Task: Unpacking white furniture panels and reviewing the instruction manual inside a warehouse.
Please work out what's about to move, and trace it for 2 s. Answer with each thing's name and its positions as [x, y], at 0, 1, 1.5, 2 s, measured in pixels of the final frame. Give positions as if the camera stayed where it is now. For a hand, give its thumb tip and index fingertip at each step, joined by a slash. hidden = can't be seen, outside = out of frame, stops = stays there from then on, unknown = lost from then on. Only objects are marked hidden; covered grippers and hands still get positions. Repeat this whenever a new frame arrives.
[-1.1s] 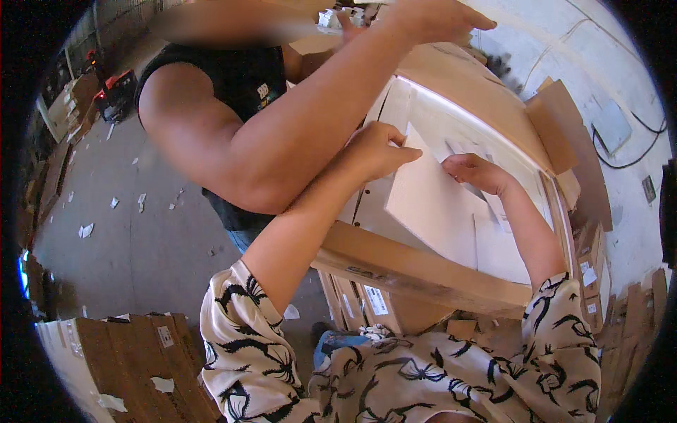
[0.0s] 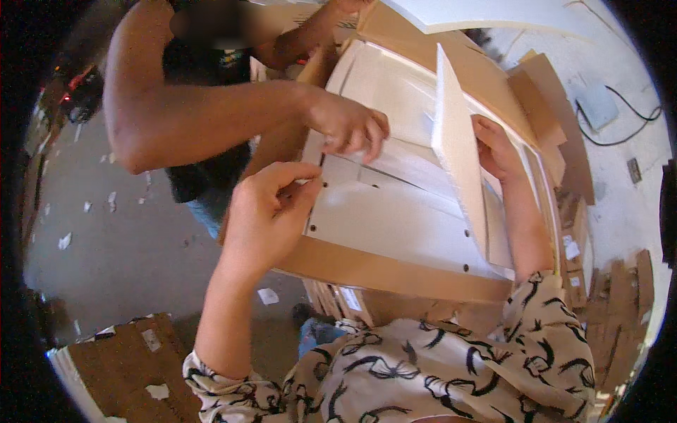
small white foam sheet: [457, 148] [377, 197] [431, 218] [431, 218]
large white foam sheet: [476, 13] [476, 13] [476, 13] [504, 149]
left hand: [316, 188]/[314, 181] [296, 229]/[292, 219] [355, 236]/[349, 208] [299, 66]/[297, 64]
right hand: [470, 123]/[458, 123] [413, 162]/[409, 157] [458, 193]/[458, 176] [544, 254]/[549, 249]

